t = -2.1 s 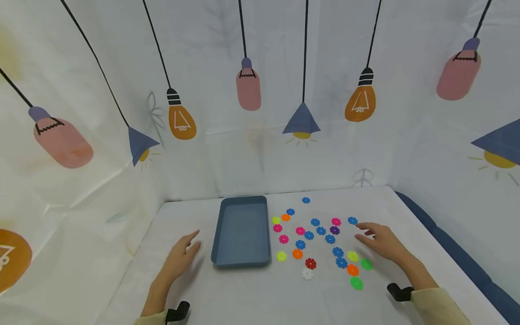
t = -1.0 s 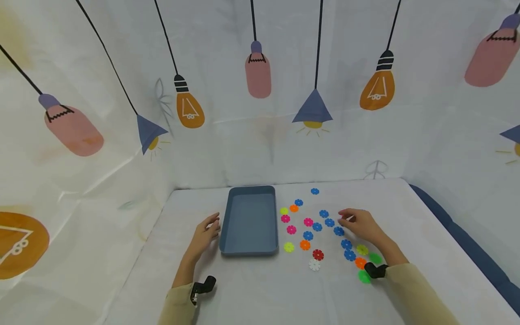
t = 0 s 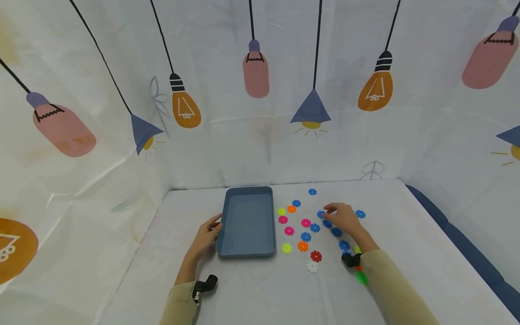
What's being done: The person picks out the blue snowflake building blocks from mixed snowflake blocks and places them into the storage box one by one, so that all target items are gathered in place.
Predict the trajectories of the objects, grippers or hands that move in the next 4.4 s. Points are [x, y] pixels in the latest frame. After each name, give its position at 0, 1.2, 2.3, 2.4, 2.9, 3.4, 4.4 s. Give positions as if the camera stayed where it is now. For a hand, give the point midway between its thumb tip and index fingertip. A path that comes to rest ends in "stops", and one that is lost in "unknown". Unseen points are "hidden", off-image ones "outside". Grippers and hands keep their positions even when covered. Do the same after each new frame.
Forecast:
blue snowflake block: [321, 214] [321, 215] [301, 207] [297, 205] [282, 200] [267, 199] [247, 202]
right hand: [326, 215] [324, 217] [304, 205] [300, 203] [285, 198] [269, 196] [249, 199]

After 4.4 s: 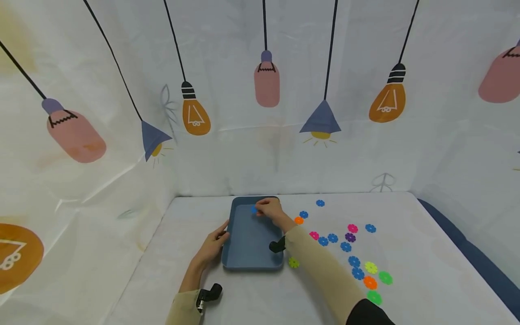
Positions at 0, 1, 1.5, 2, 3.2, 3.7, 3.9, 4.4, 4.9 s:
blue snowflake block: [253, 210] [245, 212] [243, 211] stops
right hand: [256, 207] [247, 211] [246, 211] [244, 211] [244, 210] [242, 212] [243, 212] [248, 208] [274, 198]

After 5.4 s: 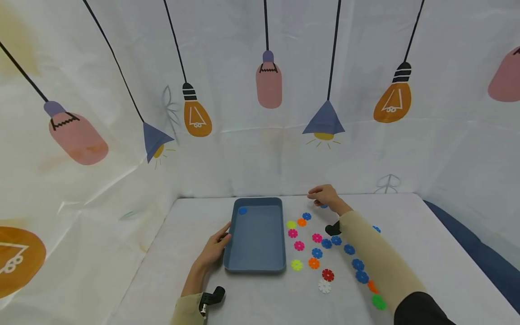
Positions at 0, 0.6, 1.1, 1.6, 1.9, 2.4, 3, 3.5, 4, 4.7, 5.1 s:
blue snowflake block: [323, 206] [323, 206] [323, 206] [323, 204] [323, 204] [322, 206] [320, 206] [297, 206] [277, 209] [259, 214] [255, 216]
right hand: [311, 196] [329, 202] [330, 205] [328, 206] [328, 207] [328, 207] [326, 206] [303, 205] [280, 206] [261, 212] [257, 213]

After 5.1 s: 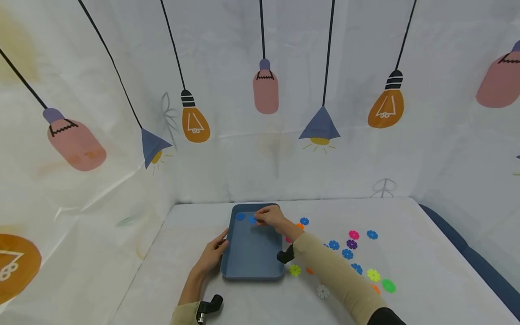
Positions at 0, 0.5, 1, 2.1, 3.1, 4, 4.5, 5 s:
blue snowflake block: [253, 220] [243, 223] stops
right hand: [255, 218] [245, 221] [244, 223] [243, 226] [241, 228] [241, 229] [250, 229] [269, 223]

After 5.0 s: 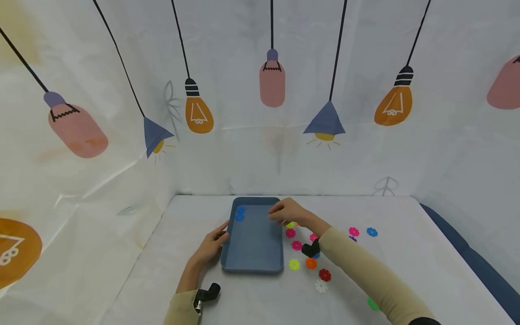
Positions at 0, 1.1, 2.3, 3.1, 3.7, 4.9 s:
blue snowflake block: [334, 242] [334, 242] [334, 239] [327, 236] [307, 228] [272, 231]
right hand: [270, 218] [326, 228] [337, 243] [331, 236] [310, 227] [274, 229]

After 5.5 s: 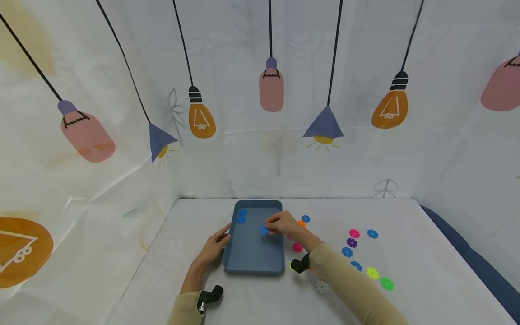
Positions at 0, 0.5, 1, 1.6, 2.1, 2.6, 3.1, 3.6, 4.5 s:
blue snowflake block: [264, 229] [255, 228] [250, 226] [249, 230] [243, 230] [241, 229] stops
right hand: [266, 228] [256, 226] [251, 226] [250, 228] [245, 228] stops

